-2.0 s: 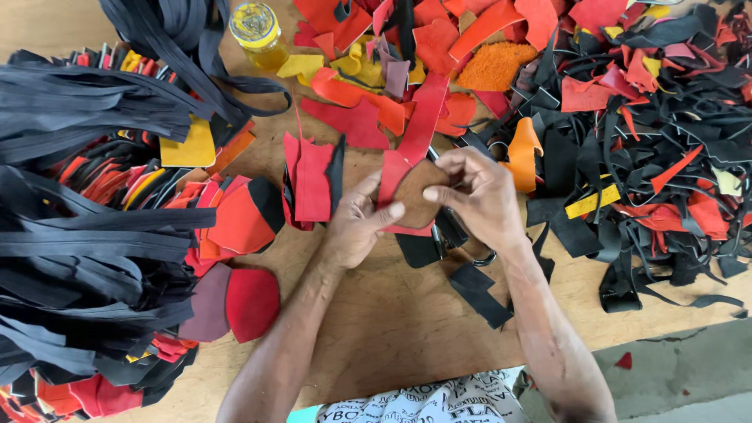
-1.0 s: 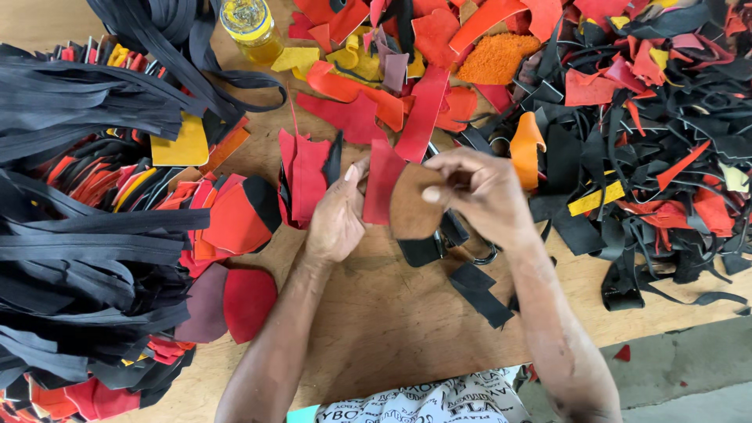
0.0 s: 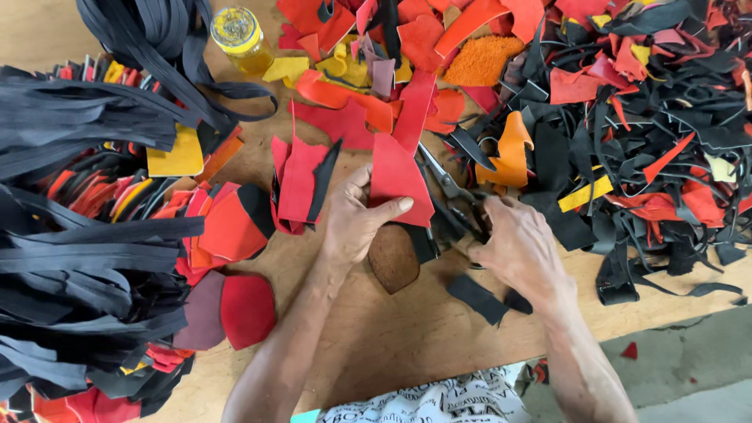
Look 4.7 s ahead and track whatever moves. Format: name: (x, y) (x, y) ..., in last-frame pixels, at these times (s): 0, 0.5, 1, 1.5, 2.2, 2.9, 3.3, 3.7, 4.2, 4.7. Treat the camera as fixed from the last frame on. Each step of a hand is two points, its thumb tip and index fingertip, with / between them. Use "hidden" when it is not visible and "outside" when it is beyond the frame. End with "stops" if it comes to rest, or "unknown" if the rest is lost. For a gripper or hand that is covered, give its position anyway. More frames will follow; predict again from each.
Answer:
red leather piece: (398, 180) (390, 140) (384, 124) (382, 127) (387, 127) (387, 131) (401, 141) (405, 145) (409, 147) (421, 158)
black-handled scissors: (454, 195) (492, 204) (454, 239) (445, 238) (448, 236) (449, 238) (453, 226) (453, 225) (456, 220) (461, 216)
left hand: (409, 203)/(402, 171) (413, 172)/(381, 108) (409, 159)/(365, 80) (408, 160)/(365, 86) (413, 163)/(365, 84) (415, 164)/(369, 85) (429, 180)/(382, 99) (431, 184)/(387, 100) (434, 188)/(391, 105) (444, 195)/(405, 112)
right hand: (478, 242)/(493, 222) (498, 247)/(501, 221) (449, 283)/(447, 258) (436, 272)/(447, 254) (440, 264)/(448, 222) (442, 265)/(446, 260) (439, 256)/(442, 246) (447, 258)/(449, 251) (438, 248)/(454, 248) (440, 244)/(434, 224)

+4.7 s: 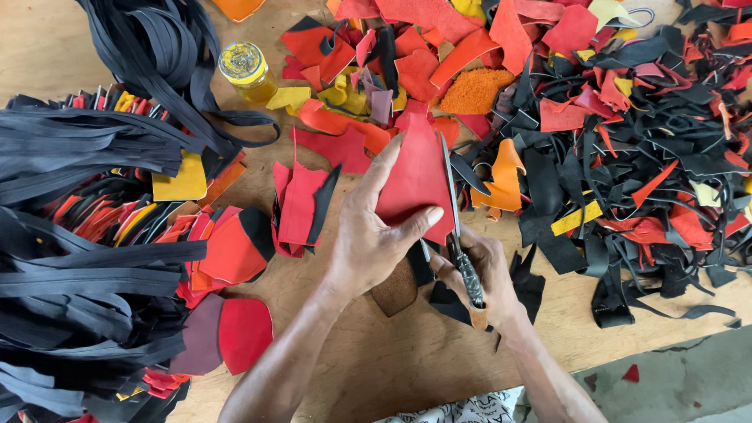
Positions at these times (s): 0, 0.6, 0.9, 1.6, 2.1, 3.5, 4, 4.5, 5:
brown leather template: (395, 291) (395, 291) (395, 291) (401, 254) (389, 216) (384, 212) (385, 220) stops
red leather piece: (417, 179) (418, 180) (381, 193) (367, 205) (373, 200) stops
black-handled scissors: (456, 235) (460, 227) (458, 190) (456, 180) stops
left hand: (439, 215)/(402, 136) (438, 210)/(403, 139) (384, 202)/(371, 165) (352, 215)/(353, 183) (361, 222)/(372, 189) (333, 208)/(369, 183) (336, 216)/(368, 191) (333, 214)/(370, 193) (332, 216)/(366, 197)
right hand: (436, 262)/(430, 242) (459, 239)/(452, 242) (462, 229)/(480, 207) (415, 247)/(421, 224) (404, 210)/(406, 193) (399, 210)/(412, 197) (399, 217)/(407, 201) stops

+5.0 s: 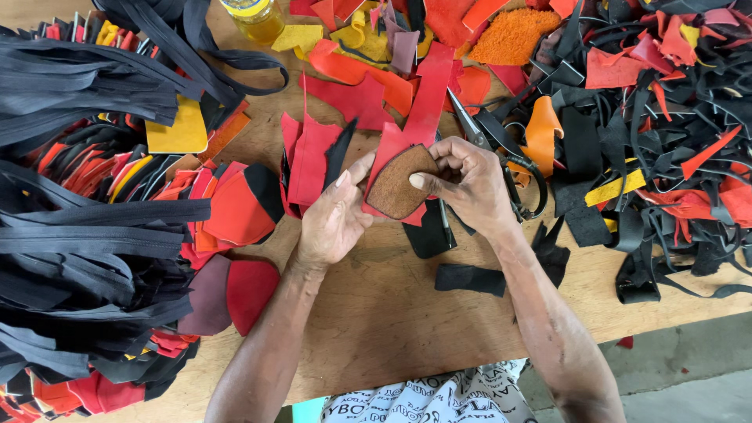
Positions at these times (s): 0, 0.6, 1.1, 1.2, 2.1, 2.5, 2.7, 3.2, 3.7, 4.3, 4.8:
brown leather template: (401, 182) (401, 184) (407, 188) (407, 190) (393, 181) (399, 177) (392, 176) (392, 180) (406, 182) (442, 178) (441, 178)
red leather piece: (387, 156) (387, 153) (392, 155) (393, 157) (371, 151) (375, 144) (367, 143) (368, 145) (383, 145) (426, 140) (422, 141)
long tapered black leather scrap: hidden hidden hidden hidden (441, 167) (459, 189) (464, 190) (444, 169) (568, 226) stops
small black leather scrap: hidden hidden hidden hidden hidden hidden hidden hidden (506, 132) (506, 129) (514, 154)
left hand: (343, 177)/(380, 157) (390, 198)/(389, 151) (394, 199)/(390, 150) (392, 204)/(390, 152) (385, 185)/(381, 144) (389, 182)/(388, 144) (381, 180)/(379, 140) (378, 182)/(379, 149) (393, 183)/(395, 147) (432, 179)/(438, 144) (429, 179)/(432, 143)
right hand: (412, 181)/(424, 165) (412, 181)/(423, 165) (417, 179)/(418, 163) (417, 180)/(418, 165) (436, 197)/(461, 163) (456, 178)/(465, 159) (460, 179)/(463, 165) (439, 198)/(436, 178) (547, 184)/(555, 156) (530, 140)/(523, 116) (513, 159)/(514, 133)

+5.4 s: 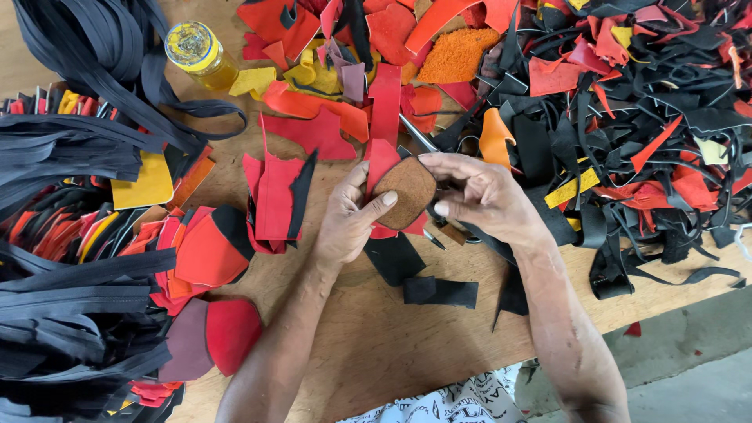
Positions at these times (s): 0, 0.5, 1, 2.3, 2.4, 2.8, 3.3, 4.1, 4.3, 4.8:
brown leather template: (404, 193) (406, 194) (407, 195) (406, 200) (406, 200) (409, 204) (407, 204) (426, 214) (431, 213) (449, 213)
red leather piece: (381, 162) (384, 162) (385, 162) (385, 166) (386, 168) (389, 169) (386, 171) (409, 181) (415, 179) (434, 177)
orange leather scrap: (496, 137) (496, 137) (496, 137) (506, 186) (531, 193) stops
small black leather scrap: (448, 183) (455, 186) (521, 137) hidden hidden hidden hidden hidden hidden hidden
yellow leather strip: (571, 188) (571, 188) (571, 188) (571, 188) (571, 188) (623, 178) (633, 152) (721, 192) stops
heap of black and red leather scraps: (624, 123) (624, 123) (624, 123) (624, 123) (624, 123) (641, 130) (643, 125) (647, 124) (647, 124) (653, 131)
left hand: (393, 196)/(392, 162) (396, 198)/(396, 165) (395, 198)/(397, 168) (395, 202)/(396, 169) (395, 203)/(396, 171) (398, 206)/(400, 176) (398, 206)/(398, 173) (418, 217)/(420, 183) (422, 218)/(424, 185) (442, 215)/(445, 184)
right hand: (437, 212)/(423, 166) (429, 216)/(423, 164) (534, 166)/(532, 133) (462, 233)/(452, 215) (482, 222)/(479, 197) (482, 205)/(506, 164) (550, 147)/(547, 120) (557, 216)/(579, 188) (575, 240)/(611, 209) (521, 245)/(552, 198)

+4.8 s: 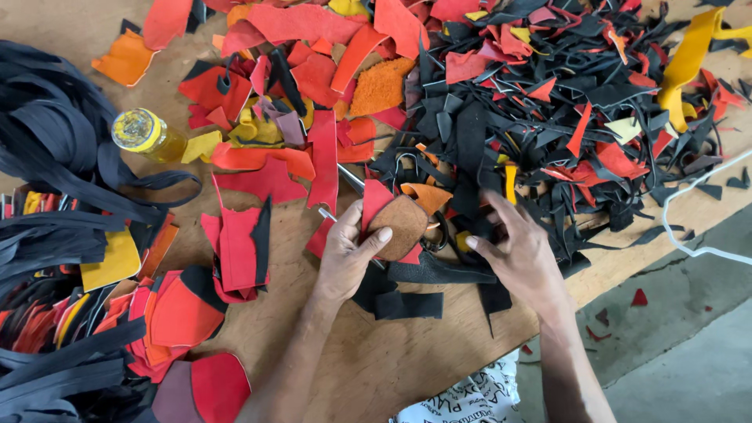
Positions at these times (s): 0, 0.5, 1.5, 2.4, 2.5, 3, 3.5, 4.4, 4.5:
wide black leather strip: hidden hidden hidden hidden hidden hidden (481, 160) (456, 207) (456, 207)
narrow black leather strip: hidden hidden hidden (471, 219) (473, 224) (520, 218) (484, 227) hidden hidden
right hand: (470, 242)/(487, 192) (482, 220)/(508, 140) (460, 177)/(486, 154) (470, 194)/(462, 173) (482, 238)/(472, 186) (513, 205)/(507, 181) (485, 171)/(493, 162) (473, 236)/(470, 173) (470, 248)/(456, 201)

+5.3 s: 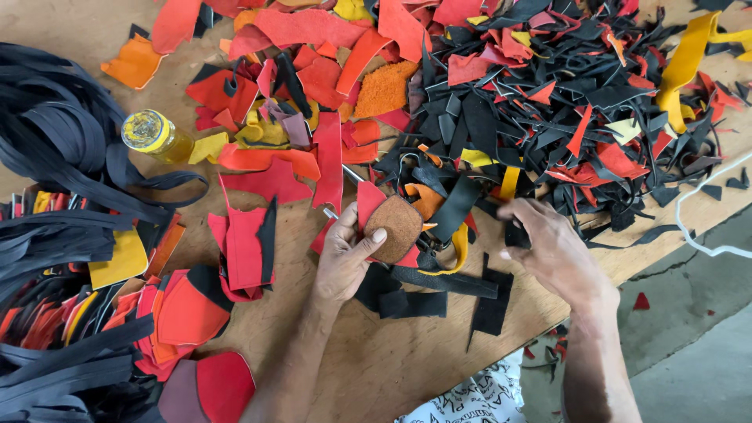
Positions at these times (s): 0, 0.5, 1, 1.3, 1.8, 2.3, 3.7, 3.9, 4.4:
brown leather template: (392, 228) (393, 229) (395, 228) (392, 229) (393, 228) (392, 228) (396, 227) (409, 218) (428, 195)
red leather piece: (368, 200) (368, 200) (370, 200) (367, 200) (368, 199) (367, 200) (372, 199) (384, 186) (406, 166)
wide black leather strip: (456, 208) (456, 208) (456, 208) (475, 183) (462, 166) (442, 180) (420, 197) (434, 190) hidden
narrow black leather strip: (515, 233) (496, 209) (483, 246) hidden hidden hidden hidden hidden hidden
left hand: (382, 232)/(381, 204) (382, 233)/(380, 205) (384, 233)/(383, 206) (381, 233)/(380, 205) (380, 232)/(380, 205) (380, 232)/(379, 204) (389, 231)/(385, 203) (401, 223)/(398, 192) (419, 199)/(418, 170)
right hand: (499, 251)/(502, 211) (485, 207)/(500, 180) (470, 266)/(472, 230) (489, 216)/(484, 203) (470, 179)/(463, 160) (451, 189)/(445, 161) (436, 204)/(429, 185) (459, 199)/(442, 174) (491, 142)/(511, 100)

